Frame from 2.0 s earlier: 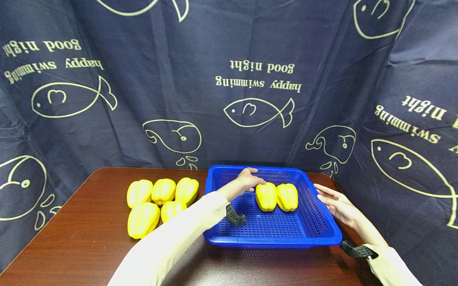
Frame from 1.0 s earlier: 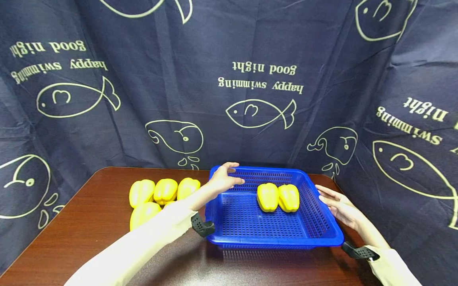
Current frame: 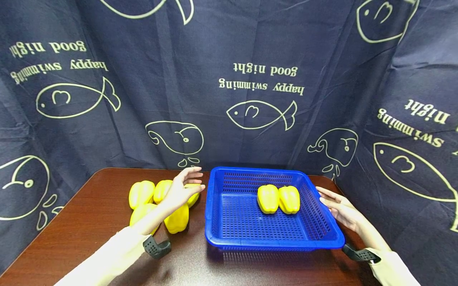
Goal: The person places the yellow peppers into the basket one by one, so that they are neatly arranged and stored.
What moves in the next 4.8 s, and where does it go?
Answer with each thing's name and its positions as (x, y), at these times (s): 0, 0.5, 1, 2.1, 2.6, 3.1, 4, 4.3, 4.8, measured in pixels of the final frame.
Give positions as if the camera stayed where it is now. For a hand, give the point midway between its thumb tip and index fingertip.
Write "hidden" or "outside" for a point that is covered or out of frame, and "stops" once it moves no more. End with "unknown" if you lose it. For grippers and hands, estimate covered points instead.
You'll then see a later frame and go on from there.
left hand: (202, 179) (173, 186) (143, 187) (123, 191) (132, 189) (135, 190) (136, 193) (135, 195) (133, 191)

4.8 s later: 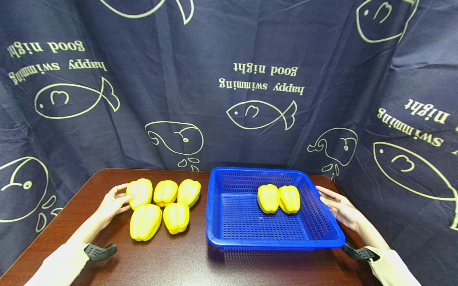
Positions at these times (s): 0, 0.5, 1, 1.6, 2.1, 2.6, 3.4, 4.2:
yellow bell pepper: (140, 193) (135, 189) (138, 185) (157, 184) (181, 182) (203, 182) (231, 177) (248, 180)
left hand: (133, 192) (127, 186) (128, 182) (148, 180) (171, 177) (195, 176) (224, 173) (243, 174)

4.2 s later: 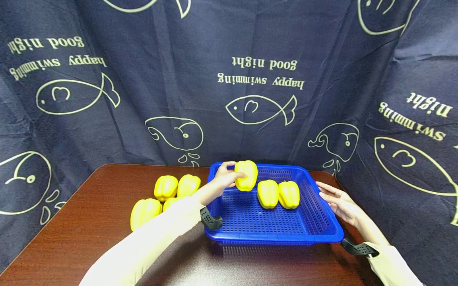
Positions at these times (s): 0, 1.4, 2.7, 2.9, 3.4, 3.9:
yellow bell pepper: (246, 176) (246, 191) stops
left hand: (242, 170) (244, 187) (244, 187) (241, 184) (237, 178) (226, 176)

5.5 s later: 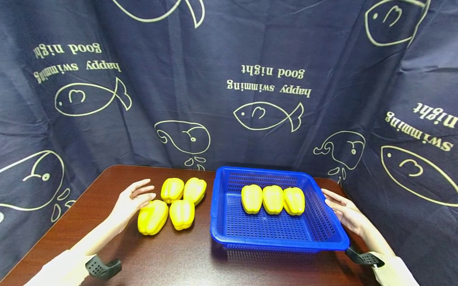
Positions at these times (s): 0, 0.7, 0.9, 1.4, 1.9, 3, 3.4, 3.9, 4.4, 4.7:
yellow bell pepper: (152, 218) (152, 218) (152, 218) (152, 218) (155, 219) (153, 221) (151, 216) (155, 207) (167, 202) (178, 198)
left hand: (151, 189) (141, 199) (144, 202) (148, 208) (150, 213) (147, 216) (143, 211) (147, 204) (160, 198) (171, 195)

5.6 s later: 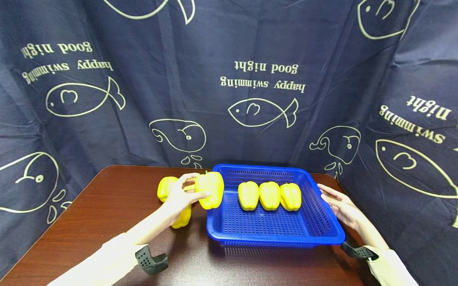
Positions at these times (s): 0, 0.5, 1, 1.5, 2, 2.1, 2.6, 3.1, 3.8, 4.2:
yellow bell pepper: (210, 190) (228, 189) (247, 192) (268, 199) (280, 205) (281, 204) (289, 207) (294, 209) (300, 216) (299, 219)
left hand: (204, 185) (223, 183) (243, 186) (264, 194) (276, 198) (277, 197) (286, 200) (291, 203) (298, 210) (298, 214)

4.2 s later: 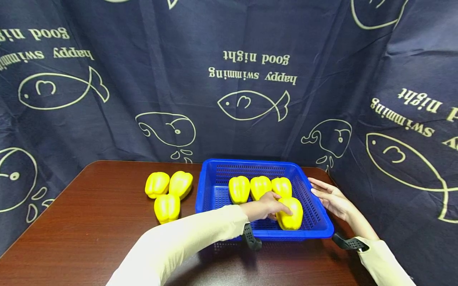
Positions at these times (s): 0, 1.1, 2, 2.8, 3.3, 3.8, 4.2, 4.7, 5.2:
left hand: (288, 209) (287, 214) (272, 191) (208, 184) (167, 190) (159, 198) (161, 202) (164, 207) (168, 210)

